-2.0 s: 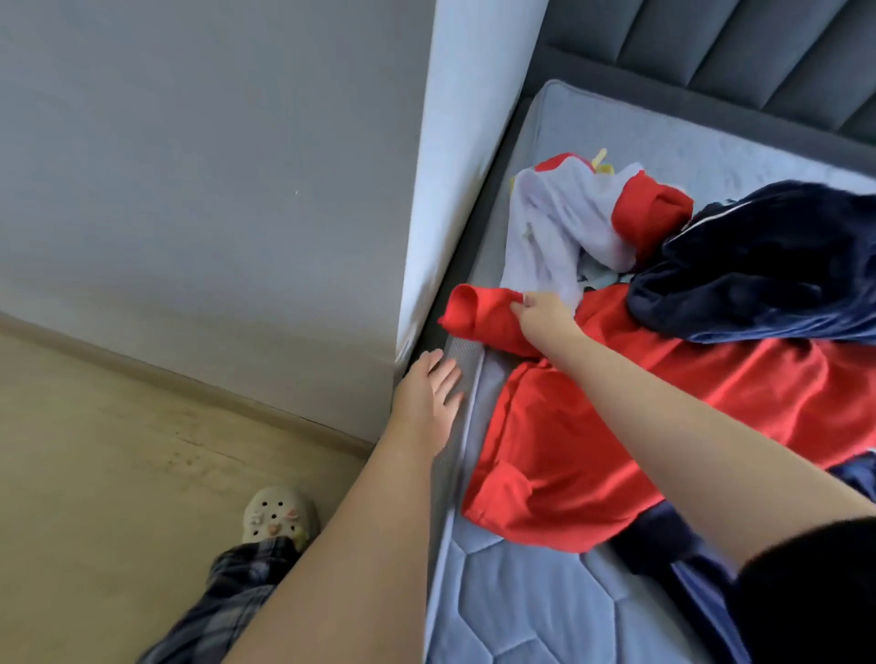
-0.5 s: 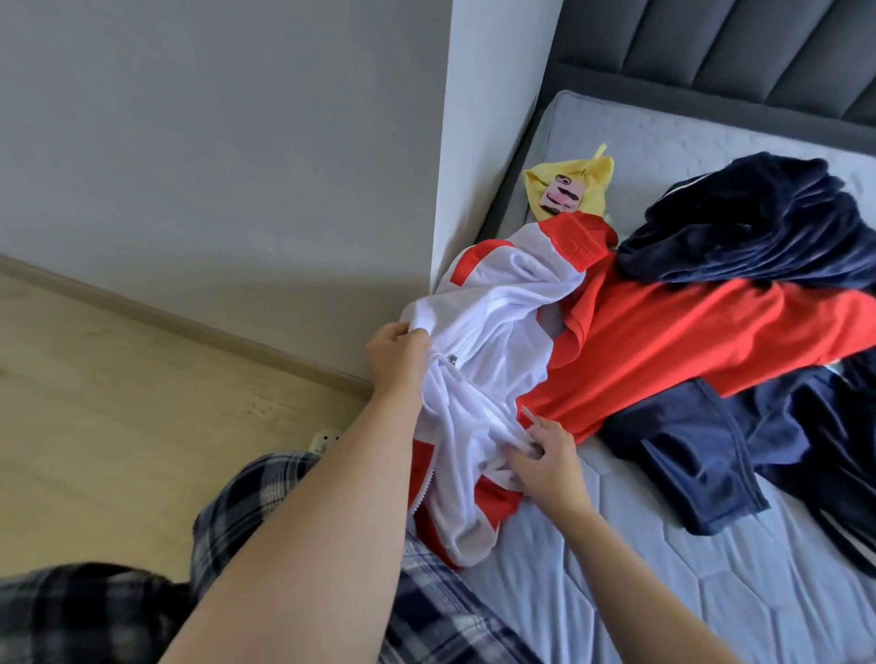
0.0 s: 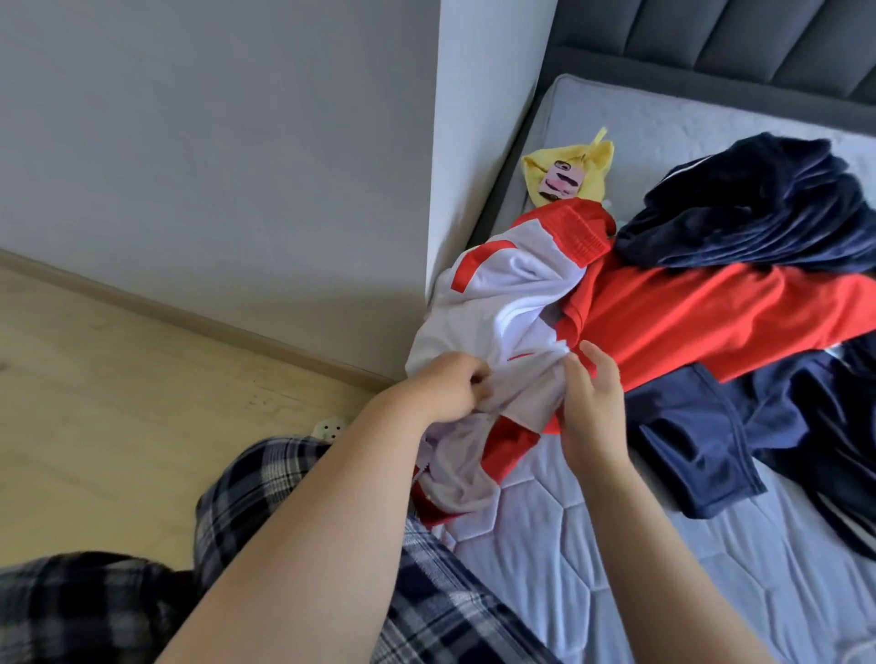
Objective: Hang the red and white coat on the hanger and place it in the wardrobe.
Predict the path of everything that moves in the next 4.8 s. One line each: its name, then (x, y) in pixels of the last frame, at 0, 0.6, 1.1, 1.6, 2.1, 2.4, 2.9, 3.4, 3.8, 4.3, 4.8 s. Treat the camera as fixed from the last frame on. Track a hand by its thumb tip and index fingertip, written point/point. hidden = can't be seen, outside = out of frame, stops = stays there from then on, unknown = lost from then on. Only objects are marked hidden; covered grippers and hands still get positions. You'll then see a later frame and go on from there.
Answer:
red and white zip jacket: (500, 349) (480, 347) (486, 368) (508, 369) (489, 372) (490, 373) (498, 364) (498, 354) (505, 357) (500, 342) (488, 340)
left hand: (491, 382)/(476, 397) (412, 315)/(417, 318) (412, 359)/(420, 366) (491, 363)/(511, 338) (402, 316)/(401, 336) (432, 335)/(456, 311) (464, 360)/(481, 363) (402, 304)/(418, 296) (461, 350)/(468, 352) (460, 347)/(475, 340) (421, 320)/(433, 327)
right hand: (568, 354)/(576, 340) (544, 397)/(535, 395) (529, 367)/(551, 357) (533, 444)/(537, 423) (516, 407)/(539, 377) (536, 399)/(546, 407) (519, 402)/(498, 379) (588, 389)/(582, 382) (551, 375)/(564, 387) (562, 373)/(559, 364) (532, 358)/(544, 365)

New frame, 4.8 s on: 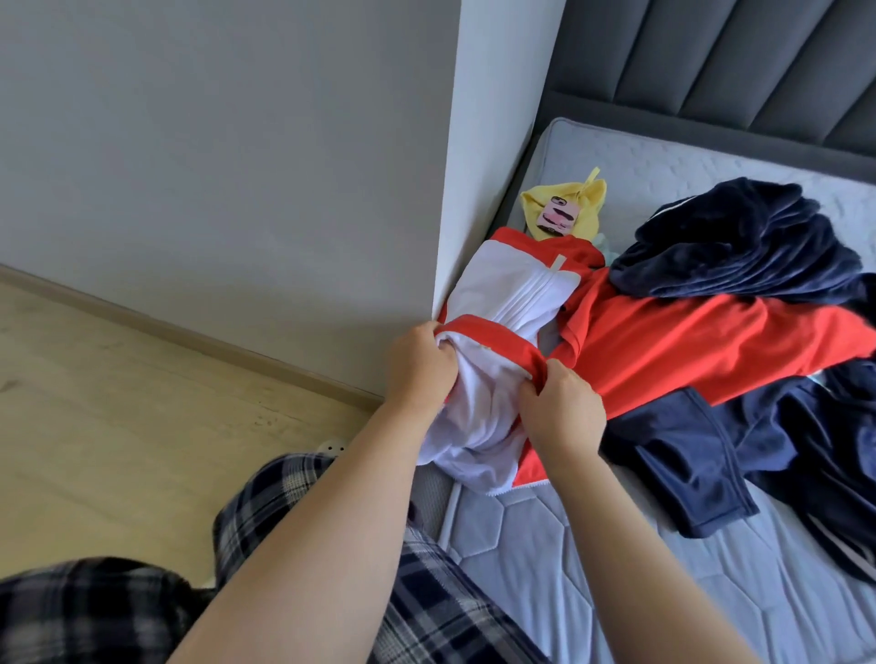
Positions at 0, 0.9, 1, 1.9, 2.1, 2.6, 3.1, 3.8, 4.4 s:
red and white zip jacket: (493, 363) (141, 179) outside outside (7, 355) (63, 327) (147, 85) outside (577, 362)
right hand: (534, 380)/(546, 386) outside outside outside outside outside unknown

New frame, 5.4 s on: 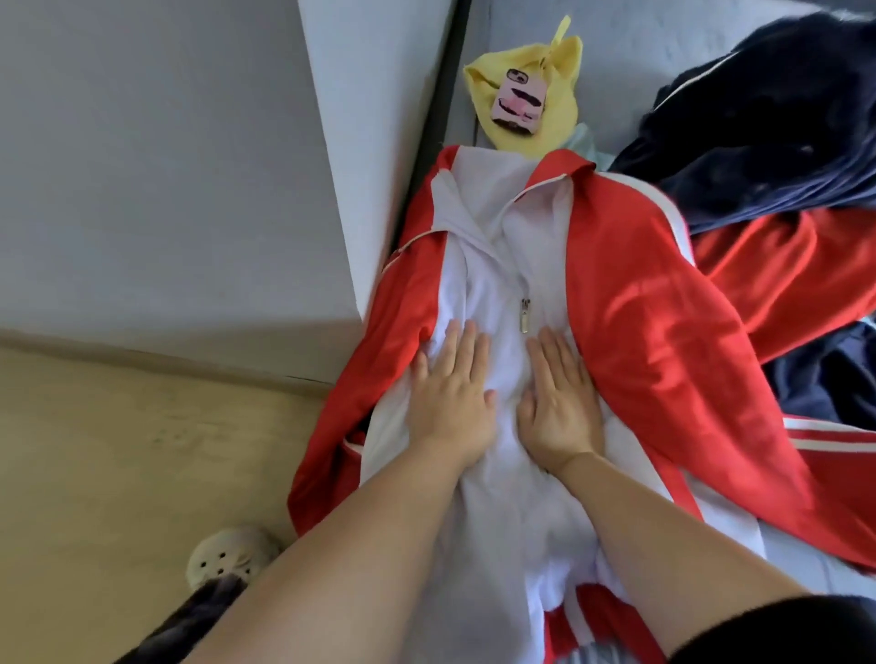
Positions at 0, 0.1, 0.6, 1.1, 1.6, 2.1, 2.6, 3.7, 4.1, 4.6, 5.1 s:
red and white zip jacket: (513, 390) (512, 388) (532, 422) (560, 433) (571, 476) (562, 540) (544, 501) (552, 507) stops
cream wire hanger: hidden hidden hidden outside outside outside outside outside outside (817, 577) (671, 559)
left hand: (490, 387)/(478, 330) (491, 384)/(478, 328) (506, 519)/(496, 477) outside/(520, 610) outside outside/(547, 644) outside/(590, 595) outside/(717, 650) outside/(594, 596) (467, 603)/(444, 549) (473, 569)/(468, 530)
right hand: (531, 391)/(535, 345) (532, 389)/(535, 345) (543, 415)/(534, 380) (611, 642)/(598, 563) (675, 650)/outside outside (661, 633)/(641, 571) outside/(857, 632) outside (787, 588)/(752, 551) (609, 534)/(705, 458)

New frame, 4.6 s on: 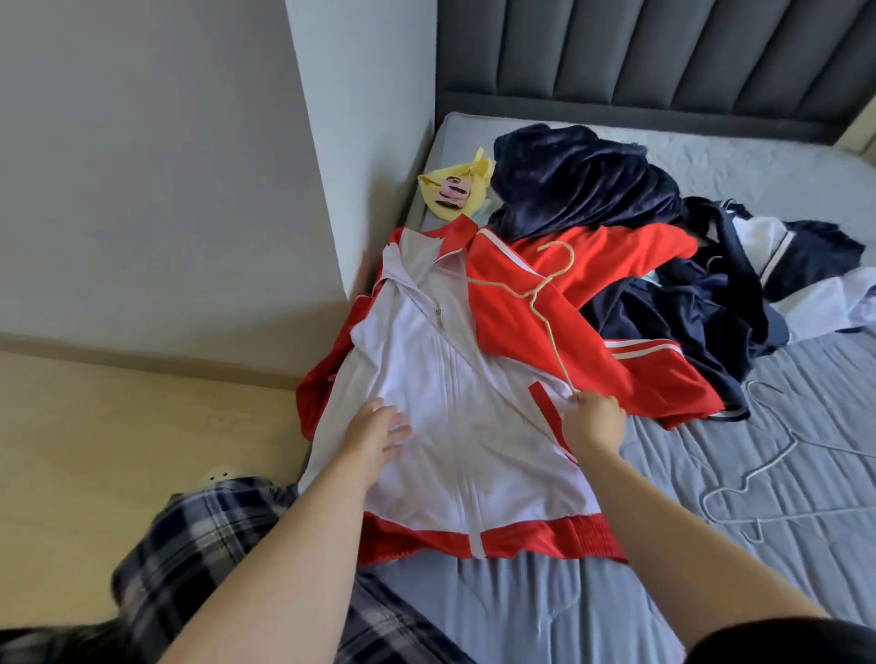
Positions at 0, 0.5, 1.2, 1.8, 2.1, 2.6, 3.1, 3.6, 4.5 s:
red and white zip jacket: (452, 390) (452, 390) (452, 390) (452, 390) (452, 390) (451, 376) (446, 381) (445, 380) (394, 385)
cream wire hanger: (520, 329) (465, 336) (441, 341) (479, 312) (481, 336) (487, 329) (488, 336) (479, 279) (392, 277)
left hand: (389, 410)/(383, 401) (395, 397)/(398, 392) (321, 386)/(335, 378) (387, 365)/(401, 355) (400, 323)/(404, 308) (399, 292)/(400, 281) (372, 309)/(379, 303) (339, 321)/(343, 320) (390, 345)/(399, 339)
right hand: (584, 410)/(572, 401) (488, 401)/(538, 348) (509, 401)/(521, 329) (507, 296)/(521, 299) (506, 317)/(516, 329) (505, 314)/(513, 325) (499, 314)/(510, 325) (505, 232)/(515, 255) (427, 258)/(421, 267)

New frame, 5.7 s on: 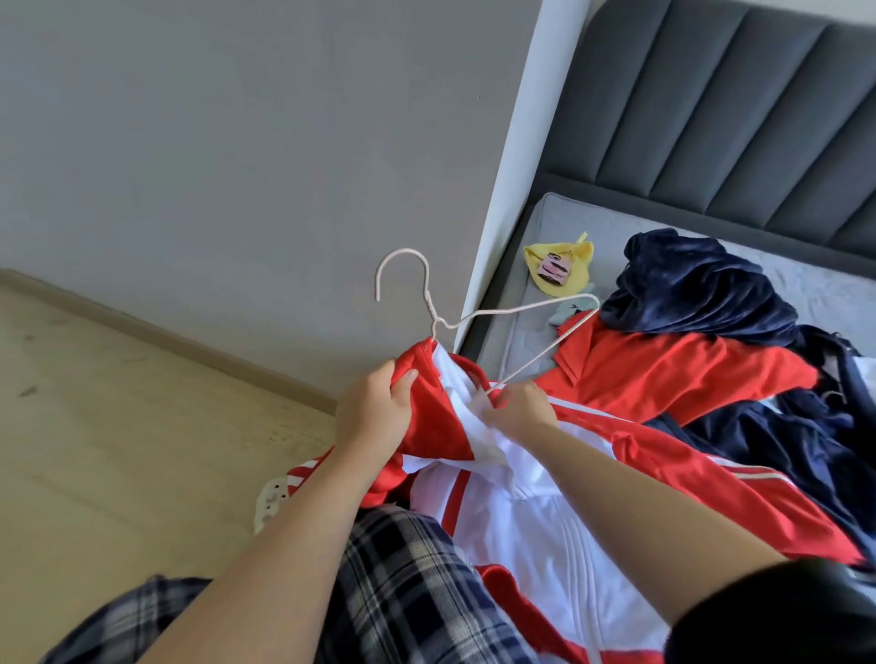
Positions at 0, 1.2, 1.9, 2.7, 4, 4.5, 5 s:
red and white zip jacket: (527, 507) (540, 514) (518, 487) hidden (178, 395) (207, 405) (73, 458)
cream wire hanger: (458, 342) (444, 353) (415, 335) hidden outside outside outside
left hand: (406, 366)/(399, 376) (404, 396)/(404, 383) (370, 361)/(374, 355) unknown
right hand: (481, 404)/(501, 420) (451, 371)/(459, 389) (475, 335)/(481, 363) outside (367, 2)/(395, 13) (383, 23)/(394, 31) outside

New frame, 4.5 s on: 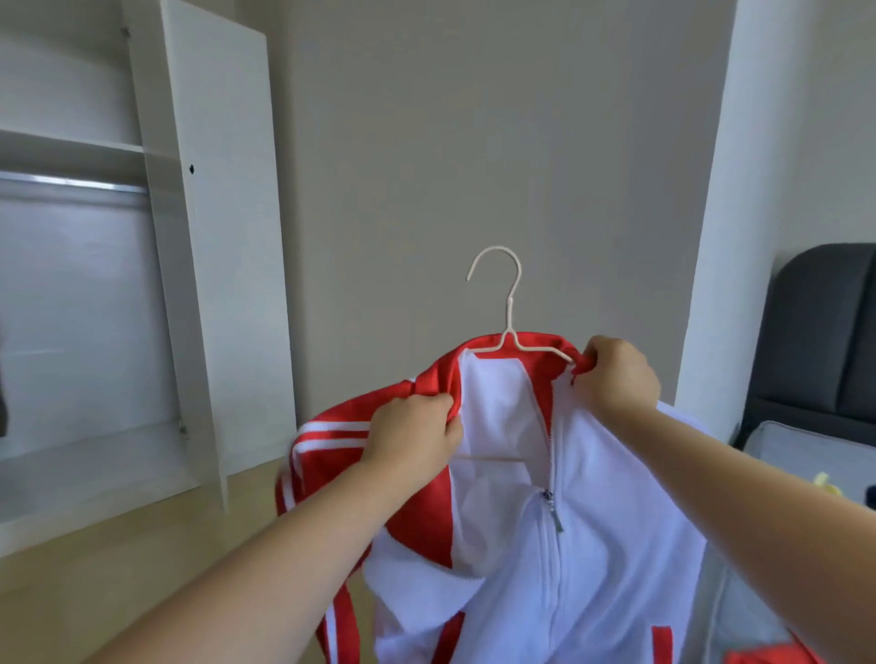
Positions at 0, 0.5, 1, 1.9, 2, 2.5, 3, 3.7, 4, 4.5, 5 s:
red and white zip jacket: (506, 534) (478, 536) (450, 503) (429, 504) (417, 513) (449, 491) (553, 497) outside outside outside outside
cream wire hanger: (508, 359) (472, 352) (459, 310) (471, 321) (470, 326) (490, 307) (592, 279) outside (823, 588) outside outside
left hand: (455, 405)/(439, 422) (420, 351)/(401, 373) (405, 307)/(390, 322) (430, 319)/(418, 332) (429, 325)/(416, 338) (429, 304)/(423, 308) (517, 298)/(501, 306) (867, 352)/(821, 371) (800, 580)/(767, 594) outside outside
right hand: (580, 367)/(585, 373) (559, 341)/(574, 364) (515, 375)/(510, 389) (480, 473)/(469, 479) (502, 448)/(479, 451) (544, 324)/(544, 333) (668, 295)/(658, 306) outside outside outside outside

